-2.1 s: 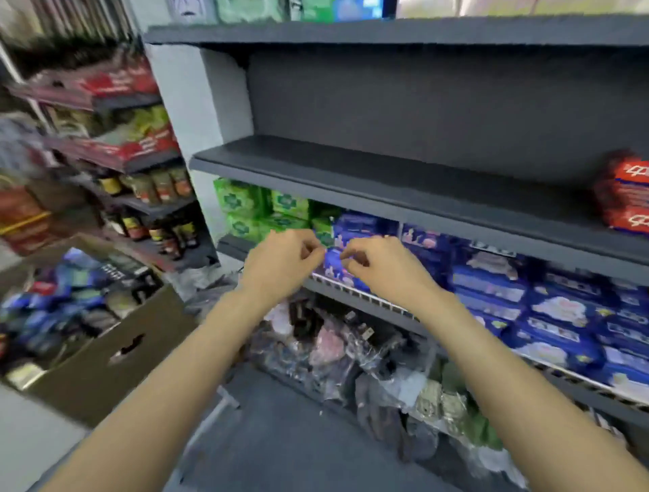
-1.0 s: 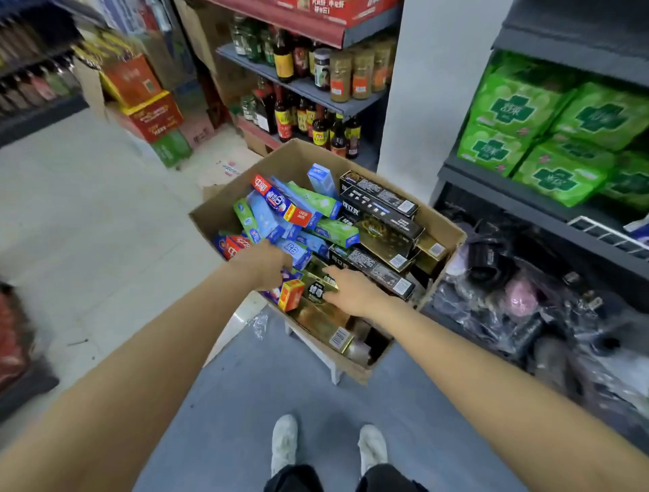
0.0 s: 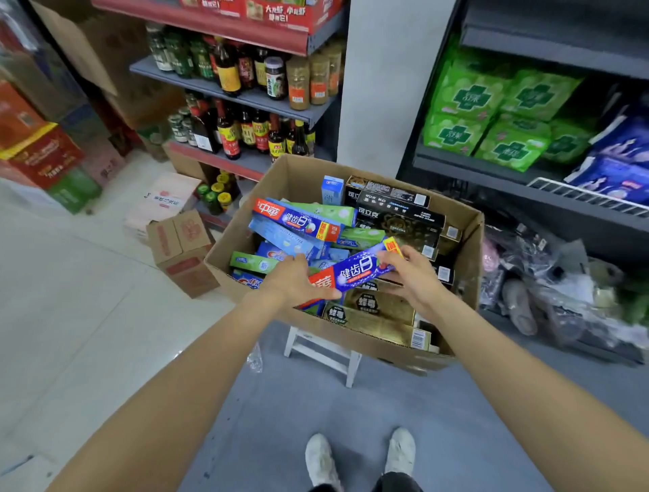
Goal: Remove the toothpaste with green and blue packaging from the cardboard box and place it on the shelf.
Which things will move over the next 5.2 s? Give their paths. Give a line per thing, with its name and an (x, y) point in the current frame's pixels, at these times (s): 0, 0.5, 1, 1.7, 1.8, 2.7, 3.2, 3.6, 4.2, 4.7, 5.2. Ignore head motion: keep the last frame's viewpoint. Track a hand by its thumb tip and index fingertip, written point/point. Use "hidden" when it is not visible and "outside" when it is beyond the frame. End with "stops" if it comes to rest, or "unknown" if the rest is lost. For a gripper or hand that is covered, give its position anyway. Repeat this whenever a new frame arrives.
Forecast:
red and blue toothpaste box: (352, 271) (401, 262) (392, 251) outside outside outside outside outside outside stops
green and blue toothpaste box: (262, 265) (277, 276) (333, 247) (584, 220) (642, 217) outside outside outside outside outside outside
left hand: (339, 293)/(305, 271) (311, 290)/(320, 266) (355, 242)/(350, 221) outside outside outside outside outside outside outside outside
right hand: (375, 253)/(380, 255) (423, 222)/(425, 225) (414, 218)/(426, 203) outside outside outside outside outside outside outside outside

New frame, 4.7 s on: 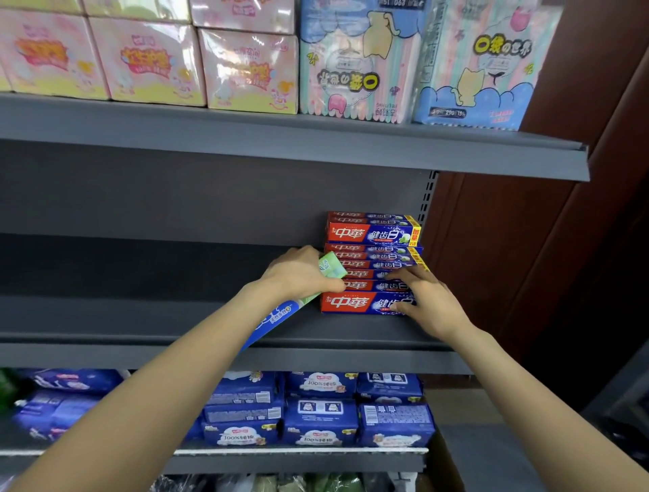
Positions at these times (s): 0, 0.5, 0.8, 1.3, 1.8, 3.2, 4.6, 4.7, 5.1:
red and blue toothpaste box: (368, 302) (371, 303) (373, 303) (390, 294) stops
green and blue toothpaste box: (293, 302) (298, 306) (304, 306) (292, 267) (275, 234) (278, 242) stops
left hand: (344, 286)/(327, 277) (353, 286)/(330, 278) (353, 292)/(328, 276) (296, 294)/(279, 244) (270, 244)/(270, 221) (219, 246)/(222, 249) unknown
right hand: (389, 303)/(385, 271) (394, 301)/(383, 269) (384, 302)/(381, 271) (331, 243)/(328, 240) (319, 238)/(332, 213) (253, 258)/(243, 258) outside outside outside

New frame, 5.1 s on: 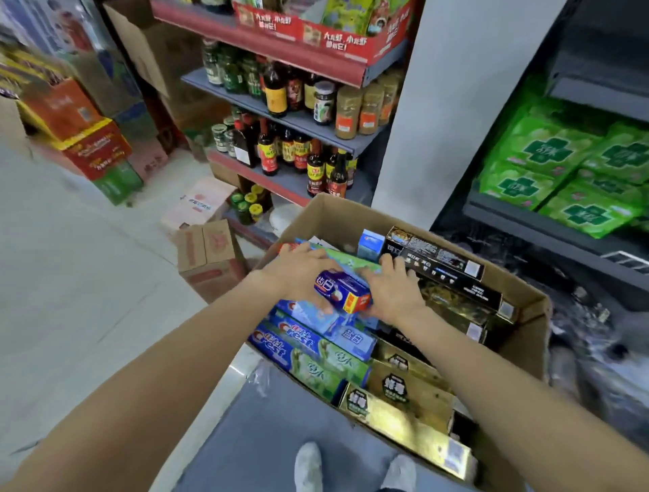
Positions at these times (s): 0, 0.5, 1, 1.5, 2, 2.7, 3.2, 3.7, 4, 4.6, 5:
red and blue toothpaste box: (330, 285) (343, 274) (470, 253) outside outside outside outside outside outside outside outside
light blue toothpaste box: hidden (376, 259) (546, 292) outside outside outside outside outside outside outside outside
left hand: (333, 311)/(344, 263) (333, 277)/(349, 251) (506, 224)/(486, 236) outside outside outside outside outside outside outside outside
right hand: (356, 308)/(359, 264) (397, 270)/(405, 252) (621, 240)/(569, 257) outside outside unknown

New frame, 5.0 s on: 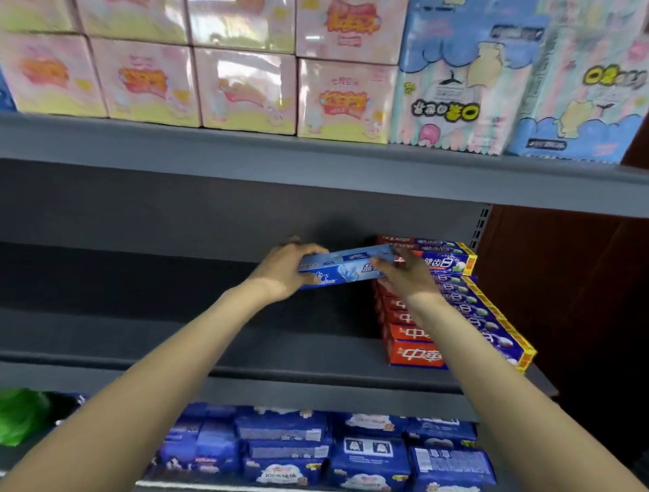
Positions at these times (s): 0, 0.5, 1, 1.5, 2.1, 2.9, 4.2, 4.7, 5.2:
light blue toothpaste box: (343, 266) (336, 254) (340, 251) (338, 250) (326, 248) stops
left hand: (318, 277)/(327, 250) (316, 249)/(325, 234) (309, 257)/(329, 232) (308, 240)/(309, 240) outside unknown
right hand: (370, 255)/(377, 247) (367, 266)/(378, 239) (373, 265)/(381, 238) (339, 266)/(344, 241) (16, 477)/(11, 476) unknown

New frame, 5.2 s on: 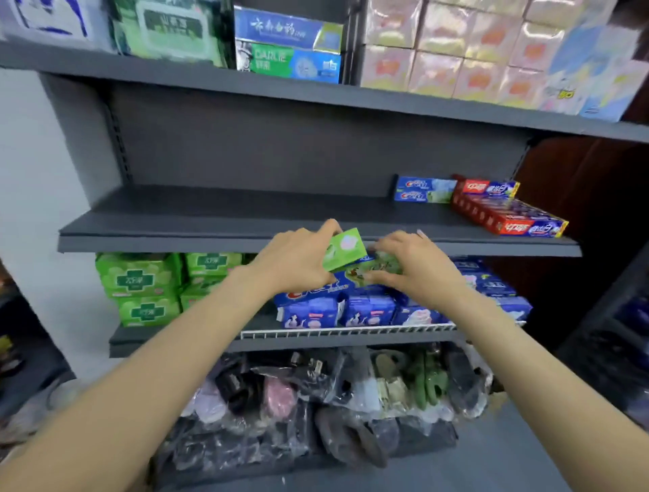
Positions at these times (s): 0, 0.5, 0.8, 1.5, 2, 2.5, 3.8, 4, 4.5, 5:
green and blue toothpaste box: (319, 259) (384, 184) (376, 179) (387, 180) (388, 186) (422, 182) (426, 203) stops
green and blue toothpaste box: (345, 278) (417, 201) (425, 194) (425, 194) (430, 192) (438, 186) (438, 186) (438, 186) (438, 186) hidden
left hand: (334, 270)/(337, 230) (396, 187)/(397, 162) (406, 176)/(406, 151) (415, 175)/(414, 153) (416, 181)/(416, 164) (424, 184)/(417, 173) (422, 199)/(420, 185) (422, 196)/(421, 182) (384, 190)/(384, 190) (159, 353)/(155, 357)
right hand: (364, 269)/(367, 240) (428, 204)/(433, 191) (440, 196)/(442, 187) (438, 191)/(436, 185) (426, 182)/(425, 186) (446, 167)/(445, 171) (445, 200)/(441, 191) (444, 198)/(440, 190) (403, 193)/(392, 193) (201, 340)/(190, 345)

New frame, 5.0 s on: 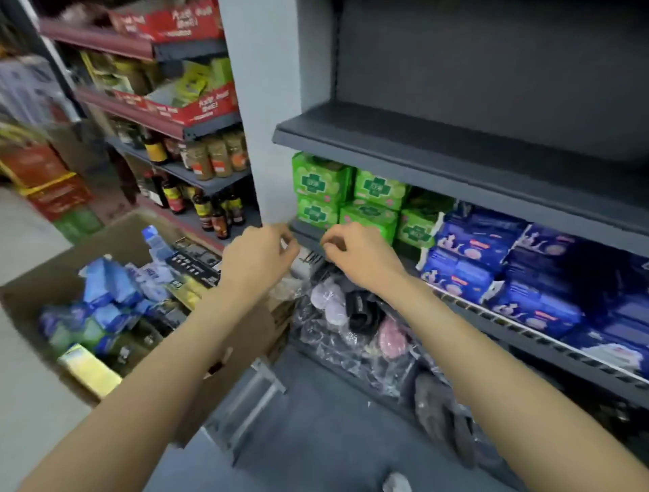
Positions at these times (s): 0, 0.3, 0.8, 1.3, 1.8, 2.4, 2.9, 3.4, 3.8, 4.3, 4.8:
green and blue toothpaste box: (56, 331) (56, 331) (56, 331) (56, 331) (49, 335) (44, 294) (106, 227) (372, 232) (602, 207) outside outside
green and blue toothpaste box: (86, 330) (86, 330) (86, 330) (86, 330) (83, 327) (73, 319) (127, 257) (373, 277) (600, 251) outside outside
left hand: (294, 236)/(292, 239) (174, 277)/(172, 283) (98, 293)/(92, 278) (43, 334)/(76, 318) (48, 336)/(78, 324) (52, 305)/(70, 290) (101, 259)/(140, 234) (367, 278)/(406, 202) (598, 241)/(617, 187) outside outside
right hand: (326, 241)/(318, 242) (206, 276)/(204, 277) (112, 306)/(128, 283) (100, 319)/(132, 288) (78, 338)/(108, 326) (79, 321)/(99, 311) (138, 254)/(158, 244) (401, 293)/(466, 246) outside outside outside

